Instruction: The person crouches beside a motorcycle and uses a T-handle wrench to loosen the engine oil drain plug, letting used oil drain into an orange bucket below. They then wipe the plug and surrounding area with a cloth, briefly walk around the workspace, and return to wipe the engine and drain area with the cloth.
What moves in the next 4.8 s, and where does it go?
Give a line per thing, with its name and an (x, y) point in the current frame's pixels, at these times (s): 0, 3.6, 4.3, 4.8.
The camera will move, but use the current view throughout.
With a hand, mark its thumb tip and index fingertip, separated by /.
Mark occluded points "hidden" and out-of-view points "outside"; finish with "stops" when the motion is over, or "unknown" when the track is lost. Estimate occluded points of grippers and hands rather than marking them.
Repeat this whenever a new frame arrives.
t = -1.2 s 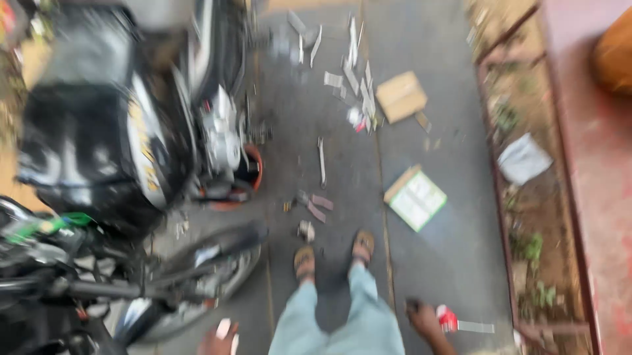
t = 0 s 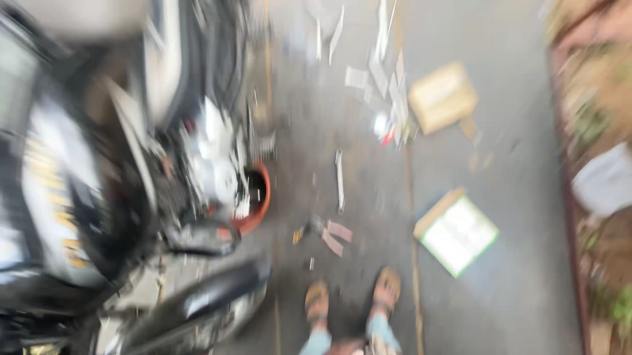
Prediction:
left hand: (369, 346)/(364, 332) outside outside outside

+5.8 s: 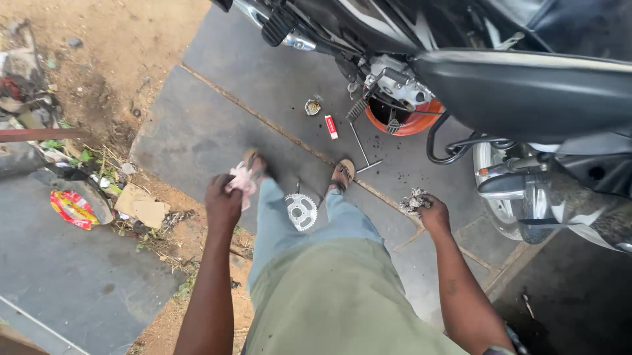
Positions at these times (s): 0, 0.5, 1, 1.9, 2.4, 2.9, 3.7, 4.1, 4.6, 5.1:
pink cloth wad: (242, 182) (262, 139) (288, 128) (317, 146) (315, 145) (315, 142) (315, 139) stops
dirty grey-beige rag: (416, 201) (360, 196) (324, 169) (393, 118) (387, 123) (387, 122) (388, 125) (388, 127) (374, 133) (381, 122)
left hand: (236, 192)/(233, 180) (261, 143)/(259, 135) (282, 139)/(289, 128) (308, 148)/(316, 144) (305, 147)/(313, 143) (306, 144)/(313, 141) (306, 141)/(314, 138) stops
right hand: (417, 208)/(419, 197) (363, 199)/(365, 199) (327, 171)/(326, 167) (384, 127)/(389, 120) (384, 130)/(392, 123) (381, 128)/(381, 123) (382, 125)/(394, 118) (383, 134)/(384, 129) (367, 139)/(368, 134) (369, 137)/(374, 131)

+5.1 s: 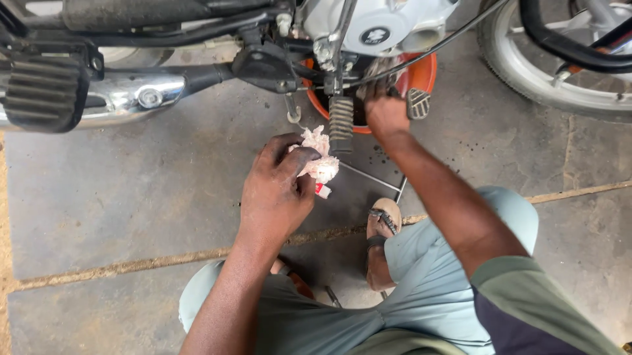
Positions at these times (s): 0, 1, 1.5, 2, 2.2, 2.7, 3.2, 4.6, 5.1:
dirty grey-beige rag: (379, 75) (379, 70) (385, 82) (445, 40) (441, 50) (378, 91) (393, 59) (405, 41) (411, 68)
left hand: (303, 177)/(313, 157) (299, 174)/(306, 155) (296, 170)/(303, 150) (296, 176)/(303, 155) (299, 179)/(306, 159) (297, 176)/(304, 156) (302, 172)/(310, 151) (306, 171)/(315, 152) (304, 168)/(312, 147)
right hand: (377, 109)/(377, 97) (372, 103)/(371, 72) (376, 113)/(377, 93) (435, 59)/(439, 51) (416, 73)/(424, 39) (395, 83)/(401, 70) (388, 58)/(393, 49) (405, 67)/(403, 42) (432, 59)/(436, 50)

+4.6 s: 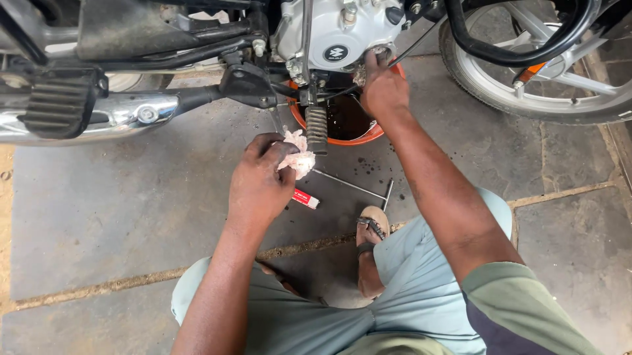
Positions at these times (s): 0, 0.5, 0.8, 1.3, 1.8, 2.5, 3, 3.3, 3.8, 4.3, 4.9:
dirty grey-beige rag: (371, 65) (377, 85) (374, 76) (379, 64) (380, 65) (375, 74) (383, 69) (384, 56) (404, 44) (356, 76) (327, 110)
right hand: (374, 86)/(370, 66) (393, 77)/(396, 70) (395, 60)/(399, 65) (378, 86)/(385, 59) (366, 90)/(380, 56) (370, 92)/(368, 81) (381, 82)/(386, 74) (372, 90)/(371, 63) (389, 68)/(402, 57) (360, 90)/(365, 73) (359, 112)/(358, 110)

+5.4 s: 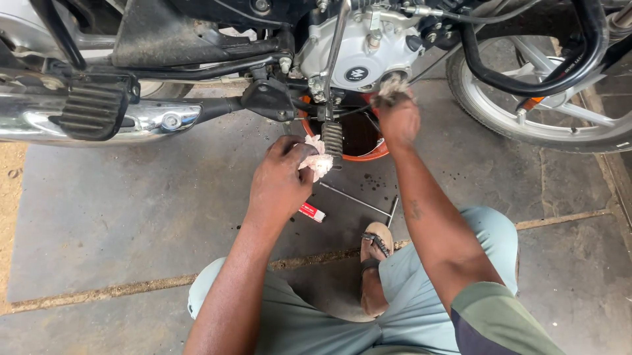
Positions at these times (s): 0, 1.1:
pink cloth wad: (317, 158) (418, 167)
dirty grey-beige rag: (392, 89) (333, 252)
left hand: (305, 170)/(312, 152) (351, 195)/(343, 176)
right hand: (383, 99)/(390, 94) (426, 181)/(433, 170)

